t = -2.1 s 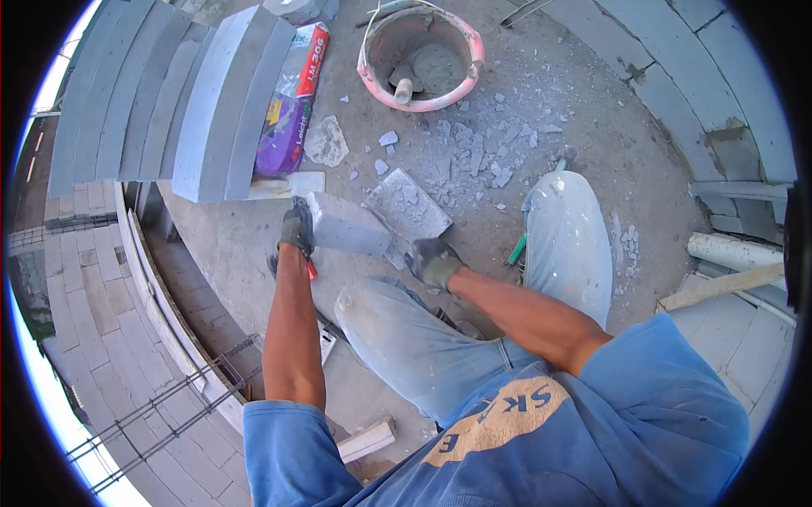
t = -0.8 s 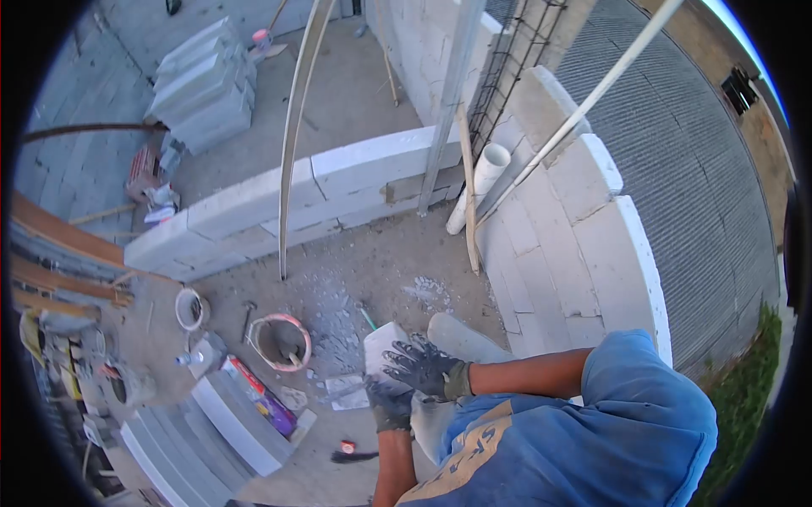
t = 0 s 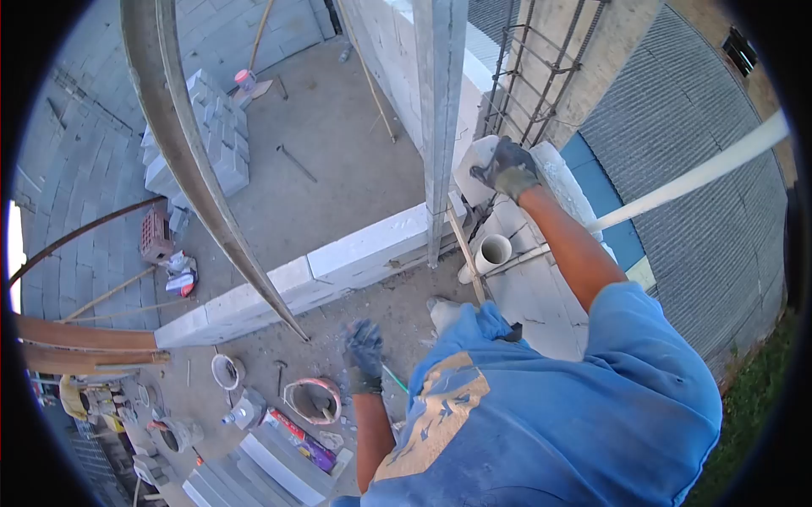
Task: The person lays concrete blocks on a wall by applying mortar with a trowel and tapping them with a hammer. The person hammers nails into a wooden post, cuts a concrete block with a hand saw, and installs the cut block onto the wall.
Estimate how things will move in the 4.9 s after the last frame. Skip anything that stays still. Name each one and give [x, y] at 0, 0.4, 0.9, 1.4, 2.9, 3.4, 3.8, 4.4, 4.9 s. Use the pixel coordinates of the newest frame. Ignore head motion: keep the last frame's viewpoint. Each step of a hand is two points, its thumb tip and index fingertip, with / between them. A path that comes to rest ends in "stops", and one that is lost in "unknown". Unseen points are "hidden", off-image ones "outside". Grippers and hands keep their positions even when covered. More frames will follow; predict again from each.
small cut concrete block: [480, 171] [473, 185] [472, 187] [469, 189] [461, 199] [469, 192] [481, 181] [344, 415] [353, 477]
left hand: [342, 332]/[361, 322] [359, 435]/[371, 425] [381, 434]/[396, 423] [384, 431]/[398, 422] [391, 436]/[402, 431] [398, 433]/[407, 421] [386, 434]/[396, 426] [343, 470]/[353, 441] [361, 494]/[355, 477]
right hand: [476, 172]/[503, 144] [460, 170]/[471, 148] [463, 174]/[475, 153] [465, 171]/[465, 165] [462, 193]/[466, 179] [451, 162]/[454, 148] [474, 153]/[489, 133] [357, 411]/[361, 394] [321, 421]/[326, 421]

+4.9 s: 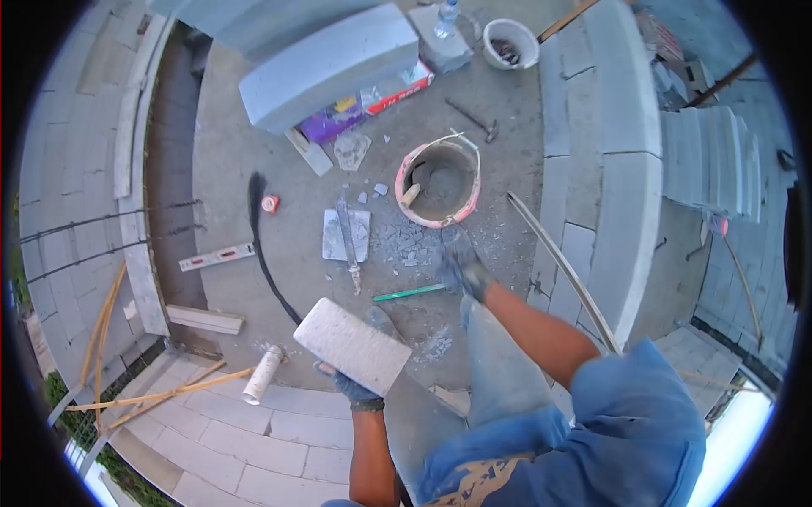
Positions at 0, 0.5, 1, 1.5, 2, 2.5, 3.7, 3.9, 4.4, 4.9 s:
small cut concrete block: [353, 345] [391, 320] [376, 325] [385, 274] [421, 215] [426, 201] [405, 247] [401, 263] [399, 240] [415, 213]
wooden-handled trowel: [415, 189] [430, 195] [435, 180] [441, 194] [453, 184] [453, 199] [441, 184] [432, 190] [449, 200] [449, 229]
left hand: [320, 369]/[346, 330] [362, 331]/[385, 310] [346, 334]/[368, 317] [357, 271]/[380, 266] [394, 205]/[417, 202] [398, 193]/[422, 185] [376, 226]/[403, 225] [373, 247]/[397, 242] [374, 229]/[396, 223] [391, 202]/[413, 196]
right hand: [445, 253]/[442, 259] [423, 204]/[425, 209] [445, 193]/[446, 191] [464, 191]/[460, 186] [485, 193]/[480, 179] [484, 211]/[479, 199] [468, 196]/[462, 186] [446, 201]/[447, 197] [477, 212]/[473, 205] [478, 234]/[475, 226]

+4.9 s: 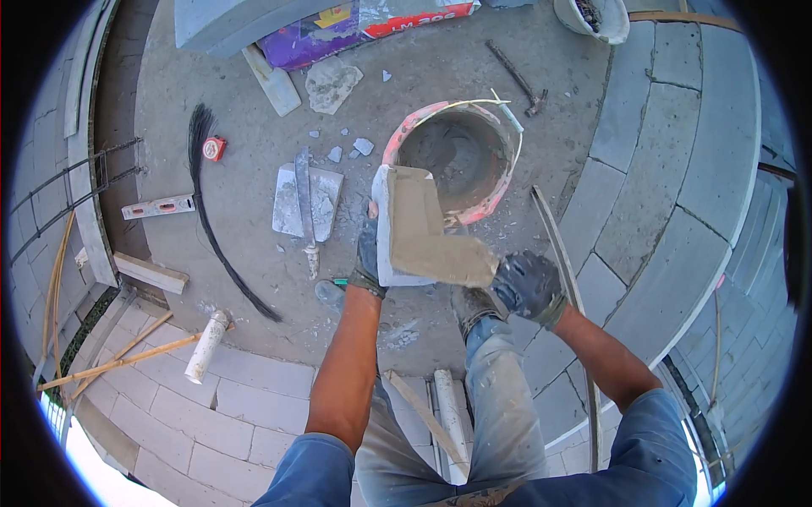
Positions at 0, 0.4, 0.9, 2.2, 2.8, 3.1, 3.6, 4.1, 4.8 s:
small cut concrete block: [409, 226] [392, 230] [378, 273] outside outside outside [505, 501] [503, 500] [495, 471]
wooden-handled trowel: [457, 261] [461, 284] [448, 185] [454, 167] stops
left hand: [371, 201]/[410, 193] [412, 234]/[406, 197] [357, 244]/[382, 230] outside [409, 500]/[401, 474] outside/[381, 487] outside/[362, 489] outside/[348, 494] outside
right hand: [500, 288]/[498, 275] [500, 299]/[501, 283] [481, 221]/[484, 208] outside outside outside [517, 503]/[517, 498] [516, 502]/[517, 496] [506, 473]/[508, 469]

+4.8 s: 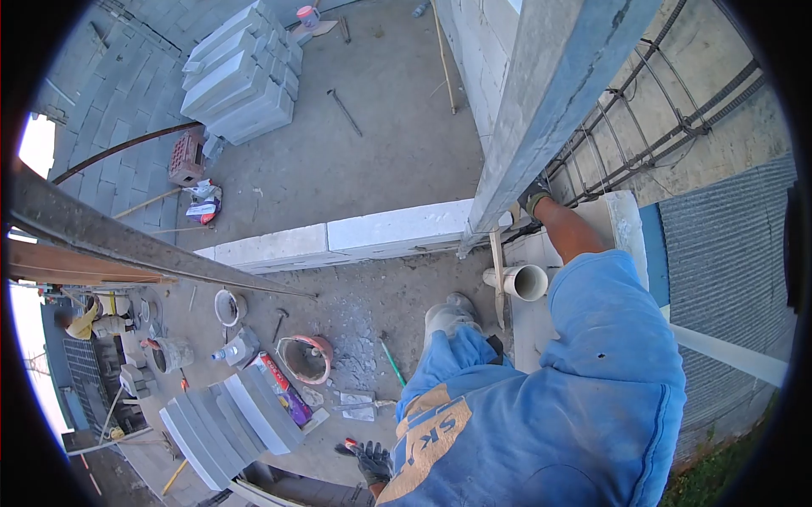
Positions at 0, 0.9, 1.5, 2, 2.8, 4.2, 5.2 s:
small cut concrete block: [520, 209] [521, 207] [516, 217] [517, 220] hidden [536, 237] [530, 216]
green-handled hammer: [392, 360] [392, 360] [392, 360] [392, 360] [392, 360] [527, 325] [518, 223]
right hand: [516, 191]/[515, 185] [514, 195]/[516, 194] [521, 200]/[522, 201] [520, 201]/[522, 201] [475, 308]/[475, 303] [517, 346]/[522, 345] [512, 233]/[520, 240]

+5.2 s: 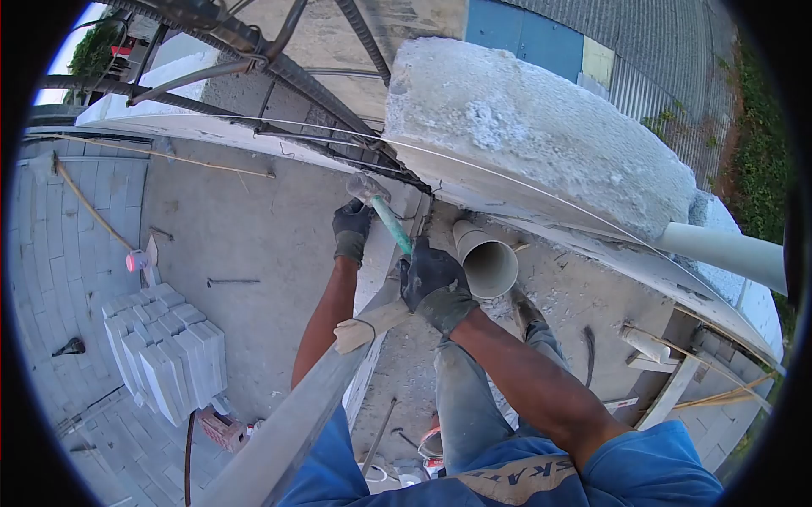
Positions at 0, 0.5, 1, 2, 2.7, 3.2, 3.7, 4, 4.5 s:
green-handled hammer: [397, 232] [399, 230] [406, 237] [499, 360] [442, 294] [424, 265] [429, 275] [451, 324] [493, 304]
left hand: [370, 203]/[368, 197] [364, 197]/[371, 201] [366, 194]/[369, 199] [349, 190]/[359, 202] unknown
right hand: [402, 263]/[418, 254] [401, 254]/[414, 245] [404, 257]/[416, 251] [501, 391]/[509, 373] [435, 295]/[442, 298] [427, 274]/[433, 275] [430, 281]/[436, 279] [448, 333]/[454, 327] [508, 350]/[517, 324]

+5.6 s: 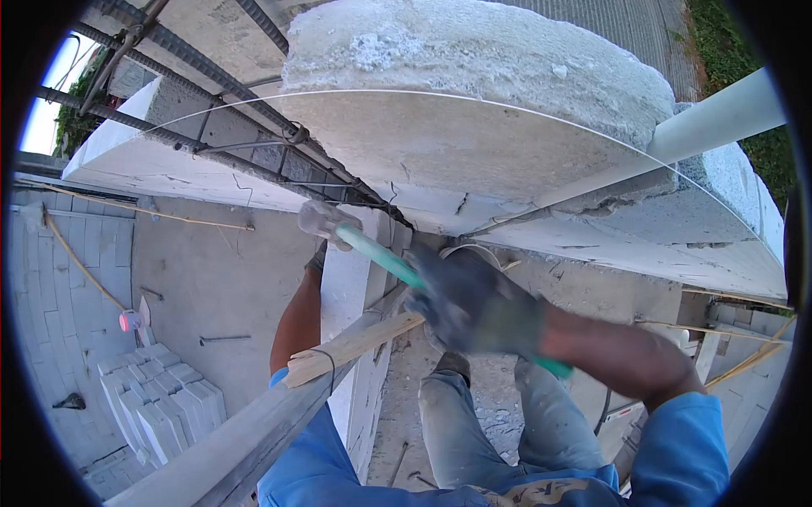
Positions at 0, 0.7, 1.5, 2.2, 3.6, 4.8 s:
green-handled hammer: [401, 269] [618, 359] [503, 387] [486, 375] stops
long block-cutting blade: hidden hidden [549, 473] [542, 455] [486, 411] [486, 411]
right hand: [421, 305]/[420, 265] [597, 380]/[604, 382] [518, 415]/[505, 412] [562, 415]/[551, 411] outside outside

